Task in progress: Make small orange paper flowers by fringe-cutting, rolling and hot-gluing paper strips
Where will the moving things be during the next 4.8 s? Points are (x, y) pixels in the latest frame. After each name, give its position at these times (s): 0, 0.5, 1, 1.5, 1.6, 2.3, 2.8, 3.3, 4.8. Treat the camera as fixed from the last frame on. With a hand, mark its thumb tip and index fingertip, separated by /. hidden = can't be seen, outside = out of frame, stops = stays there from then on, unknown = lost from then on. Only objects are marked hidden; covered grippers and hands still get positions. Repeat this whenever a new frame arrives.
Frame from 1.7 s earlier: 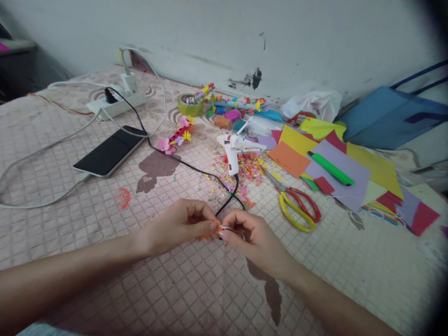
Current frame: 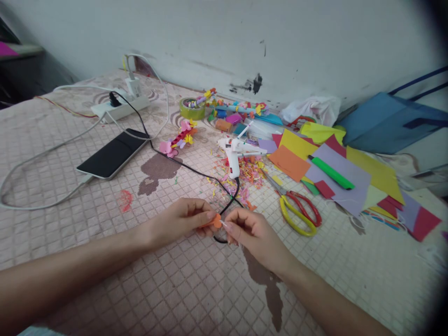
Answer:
small orange paper piece with white string loop: (216, 222) (216, 221) (214, 216) (211, 213) (211, 210) (208, 200) (201, 190) (198, 184) (195, 186)
white hot glue gun: (232, 148) (232, 148) (232, 148) (232, 148) (232, 148) (232, 148) (236, 141) (267, 197) (252, 204)
left hand: (220, 216)/(217, 227) (220, 221)/(217, 224) (217, 218)/(216, 213) (216, 215)/(213, 214) (215, 215)/(214, 214) (202, 201)/(208, 202) (196, 191)/(201, 191) (193, 185)/(200, 183) (195, 186)/(202, 186)
right hand: (224, 224)/(226, 233) (230, 215)/(226, 216) (226, 221)/(219, 207) (228, 228)/(211, 213) (226, 230)/(210, 216) (248, 180)/(240, 180) (231, 152)/(234, 159) (253, 210)/(250, 203) (245, 218)/(251, 225)

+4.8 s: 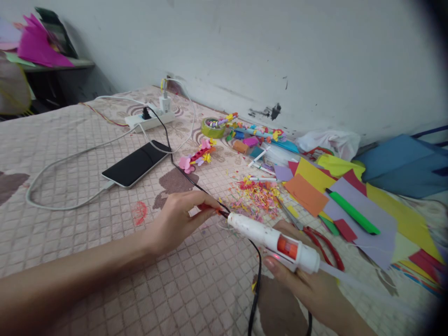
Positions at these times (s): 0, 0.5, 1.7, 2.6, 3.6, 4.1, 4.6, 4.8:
small orange paper piece with white string loop: (214, 210) (215, 210) (220, 211) (224, 220) (225, 225) stops
white hot glue gun: (276, 243) (276, 243) (276, 193) (256, 181) stops
left hand: (214, 210)/(221, 211) (215, 211)/(222, 210) (221, 214)/(219, 215) (224, 222)/(224, 211) (227, 231)/(224, 216) (227, 223)/(222, 215) stops
right hand: (266, 256)/(271, 266) (266, 256)/(266, 257) (268, 208)/(268, 213) (243, 218)/(239, 223) (235, 216)/(230, 207) (228, 230)/(227, 212) (234, 229)/(226, 216) (232, 230)/(228, 219)

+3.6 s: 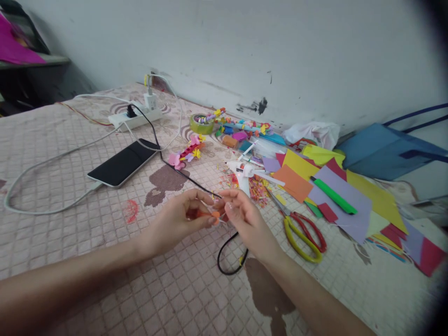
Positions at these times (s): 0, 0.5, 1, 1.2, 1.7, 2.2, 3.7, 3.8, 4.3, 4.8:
left hand: (217, 220)/(214, 207) (217, 212)/(213, 206) (214, 211)/(212, 209) (215, 211)/(211, 208) (218, 213)/(214, 209) (218, 220)/(216, 204) (215, 213)/(215, 216) (217, 214)/(215, 218) (217, 214)/(216, 219) (212, 205)/(211, 209)
right hand: (224, 205)/(219, 198) (219, 219)/(217, 202) (225, 218)/(216, 207) (222, 219)/(218, 209) (222, 216)/(220, 216) (222, 214)/(223, 211) (229, 208)/(225, 207) (222, 214)/(221, 209) (222, 212)/(222, 215) (222, 217)/(218, 219)

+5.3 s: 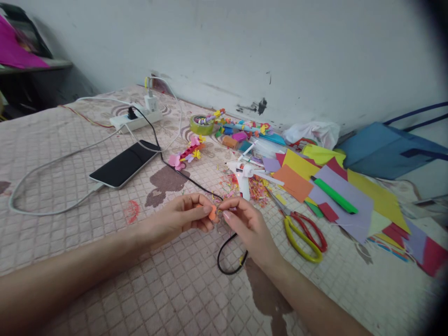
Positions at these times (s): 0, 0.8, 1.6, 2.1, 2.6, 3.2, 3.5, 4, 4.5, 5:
small orange paper piece with white string loop: (213, 214) (207, 198) (202, 191) (204, 193) (205, 194) (204, 194) (204, 195) (204, 196) (205, 196) (207, 207)
white hot glue gun: (242, 172) (242, 171) (268, 208) (263, 212) (263, 212) (262, 215) (263, 216) (263, 217) (264, 219) (244, 166)
left hand: (212, 210)/(212, 215) (207, 197)/(205, 202) (199, 191)/(202, 192) (200, 195)/(205, 195) (201, 195)/(205, 195) (201, 195)/(204, 196) (201, 195)/(203, 195) (200, 195)/(205, 195) (201, 195)/(204, 196) (212, 202)/(209, 207)
right hand: (225, 215)/(219, 210) (243, 189)/(251, 182) (257, 229)/(245, 214) (252, 230)/(241, 218) (252, 229)/(240, 224) (252, 231)/(246, 232) (253, 232)/(244, 230) (254, 232)/(247, 236) (255, 234)/(247, 237) (238, 173)/(241, 181)

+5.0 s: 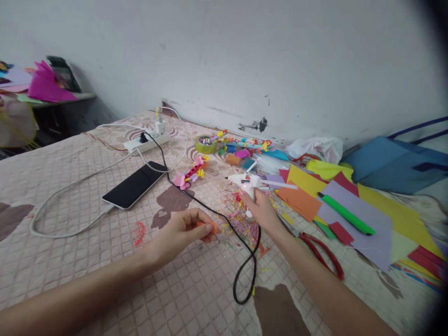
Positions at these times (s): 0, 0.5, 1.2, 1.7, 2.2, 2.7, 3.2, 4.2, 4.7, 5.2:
small orange paper piece with white string loop: (211, 231) (218, 237) (210, 237) (214, 235) (263, 251) (302, 273) (288, 264) (290, 289) (297, 287) (299, 288)
left hand: (217, 225)/(214, 230) (221, 237)/(218, 238) (216, 241)/(218, 241) (221, 240)/(217, 232) (266, 249)/(262, 246) (306, 265)/(304, 273) (292, 255)/(284, 255) (304, 275)/(292, 289) (311, 288)/(297, 289) (312, 315)/(301, 292)
right hand: (242, 193)/(246, 201) (251, 213)/(247, 210) (222, 242)/(221, 242) (237, 225)/(226, 228) (298, 225)/(297, 235) (359, 229)/(319, 238) (303, 248)/(280, 238) (303, 256)/(292, 245) (303, 253)/(294, 247) (303, 257)/(292, 251)

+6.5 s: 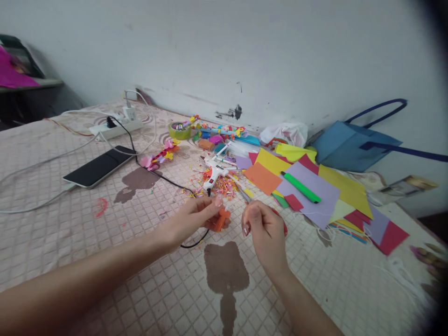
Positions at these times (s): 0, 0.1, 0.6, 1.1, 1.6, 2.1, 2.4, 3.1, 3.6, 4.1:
small orange paper piece with white string loop: (221, 219) (222, 221) (222, 236) (224, 226) (222, 217) (220, 222) (221, 221) (222, 218) (224, 217) (220, 221)
left hand: (226, 202)/(227, 219) (229, 206)/(229, 222) (237, 228)/(232, 230) (233, 216)/(232, 225) (221, 198)/(226, 210) (228, 210)/(223, 221) (227, 206)/(224, 220) (220, 196)/(227, 212) (225, 205)/(226, 214) (228, 210)/(223, 217)
right hand: (249, 205)/(248, 227) (236, 214)/(236, 213) (226, 228)/(228, 227) (250, 209)/(253, 229) (243, 202)/(239, 212) (230, 210)/(230, 219) (230, 210)/(231, 218) (229, 209)/(230, 217) (234, 207)/(236, 217) (248, 197)/(238, 217)

